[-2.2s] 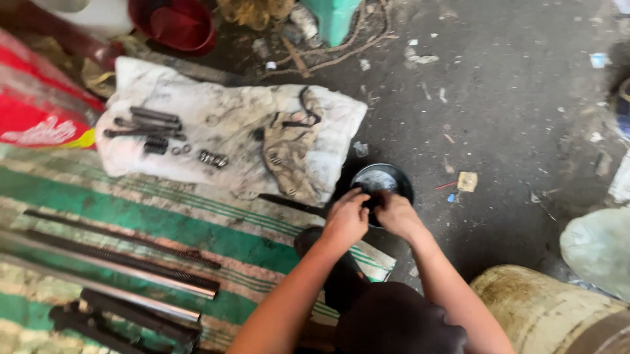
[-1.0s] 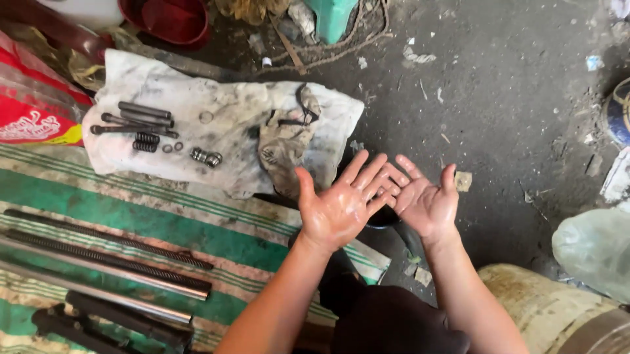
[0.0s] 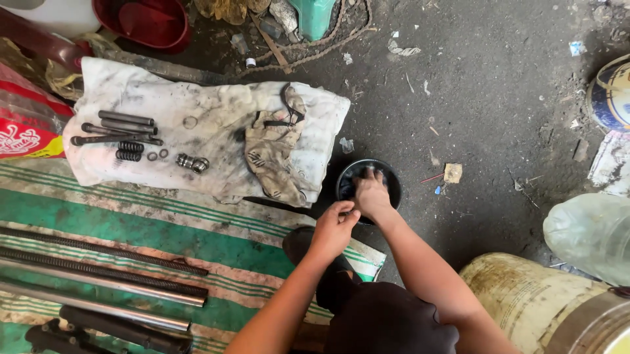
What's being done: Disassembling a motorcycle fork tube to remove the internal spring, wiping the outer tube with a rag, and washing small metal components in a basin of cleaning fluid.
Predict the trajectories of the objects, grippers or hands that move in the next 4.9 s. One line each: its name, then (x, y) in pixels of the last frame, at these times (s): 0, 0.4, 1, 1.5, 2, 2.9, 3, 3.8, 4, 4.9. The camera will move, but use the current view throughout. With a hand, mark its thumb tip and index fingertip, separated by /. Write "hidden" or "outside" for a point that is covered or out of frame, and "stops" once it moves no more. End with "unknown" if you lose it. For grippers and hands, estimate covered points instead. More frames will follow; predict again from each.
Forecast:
dark wet rag: (360, 184) (362, 194) (368, 199) (372, 203) (361, 199) (368, 188) (377, 194) (362, 201) (353, 197) (353, 197)
left hand: (359, 212)/(353, 204) (366, 209)/(356, 192) (364, 206)/(358, 198) (368, 190)/(357, 185) (359, 202)/(359, 196) (368, 196)/(374, 182) (369, 196)/(373, 184) (358, 223)/(359, 214) (326, 246)/(327, 242) (232, 267)/(240, 267)
right hand: (350, 197)/(355, 184) (366, 192)/(367, 188) (357, 186)/(352, 178) (368, 193)/(364, 183) (367, 187)/(365, 183) (378, 173)/(373, 171) (386, 170)/(378, 171) (368, 182)/(372, 179) (366, 198)/(357, 201) (329, 211)/(323, 207)

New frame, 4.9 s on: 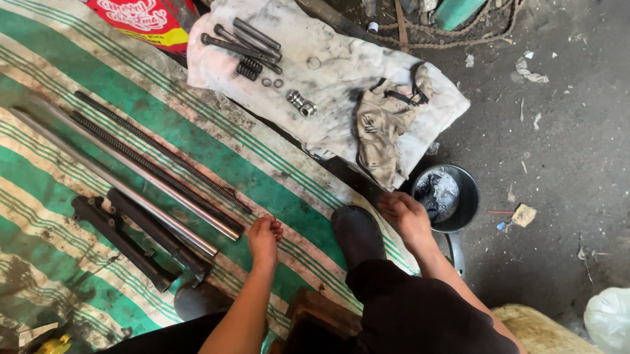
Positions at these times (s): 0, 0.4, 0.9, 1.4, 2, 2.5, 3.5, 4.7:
dark wet rag: (430, 201) (429, 201) (425, 202) (425, 202) (426, 186) (445, 188) (441, 194) (455, 219)
left hand: (269, 216)/(276, 219) (286, 210)/(292, 215) (290, 196)/(301, 201) (390, 229)/(391, 234) (373, 192)/(402, 208) (366, 172)/(432, 186) (433, 204)/(423, 186) (455, 193)/(447, 200)
right hand: (393, 201)/(385, 195) (419, 198)/(436, 178) (420, 193)/(420, 192) (393, 187)/(387, 189) (417, 180)/(424, 182) (532, 191)/(462, 175) (442, 201)/(441, 188) (472, 200)/(469, 199)

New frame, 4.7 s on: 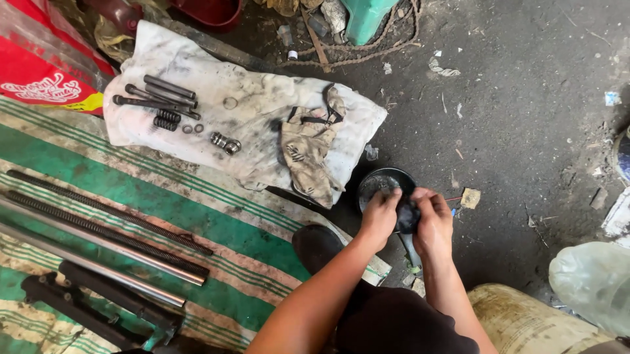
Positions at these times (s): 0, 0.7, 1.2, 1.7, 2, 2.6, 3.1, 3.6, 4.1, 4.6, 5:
dark wet rag: (407, 213) (398, 203) (411, 202) (426, 199) (420, 204) (406, 196) (395, 190) (414, 202) (416, 199) (403, 196) (394, 195)
left hand: (401, 188)/(399, 195) (403, 183)/(396, 187) (417, 176)/(414, 179) (452, 185)/(458, 177) (446, 169)/(446, 174) (419, 161)/(417, 162) (398, 187)/(387, 169) (429, 198)/(433, 180) (441, 166)/(437, 168) (384, 147)/(386, 152) (403, 186)/(389, 170)
right hand: (416, 192)/(415, 191) (404, 205)/(408, 196) (386, 221)/(391, 216) (402, 216)/(404, 205) (392, 219)/(398, 211) (365, 200)/(380, 183) (392, 212)/(395, 192) (397, 211)/(396, 198) (394, 216)/(395, 212) (375, 203)/(377, 181) (391, 205)/(395, 192)

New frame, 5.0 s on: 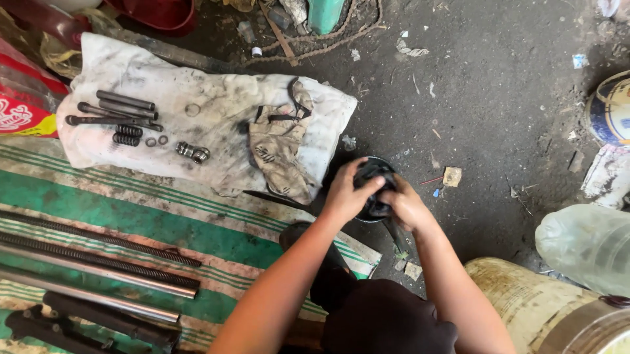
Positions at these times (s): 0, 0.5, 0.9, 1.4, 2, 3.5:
dark wet rag: (374, 187) (396, 182) (380, 191) (365, 199) (397, 187) (389, 196)
left hand: (381, 178)/(367, 163) (412, 165)/(403, 177) (401, 164)/(390, 169) (368, 174)/(359, 171) (409, 179)/(414, 172) (393, 181)/(399, 164)
right hand: (373, 197)/(376, 184) (379, 209)/(387, 201) (369, 207)/(380, 181) (359, 195)/(363, 188) (375, 213)/(378, 202) (377, 212)/(391, 179)

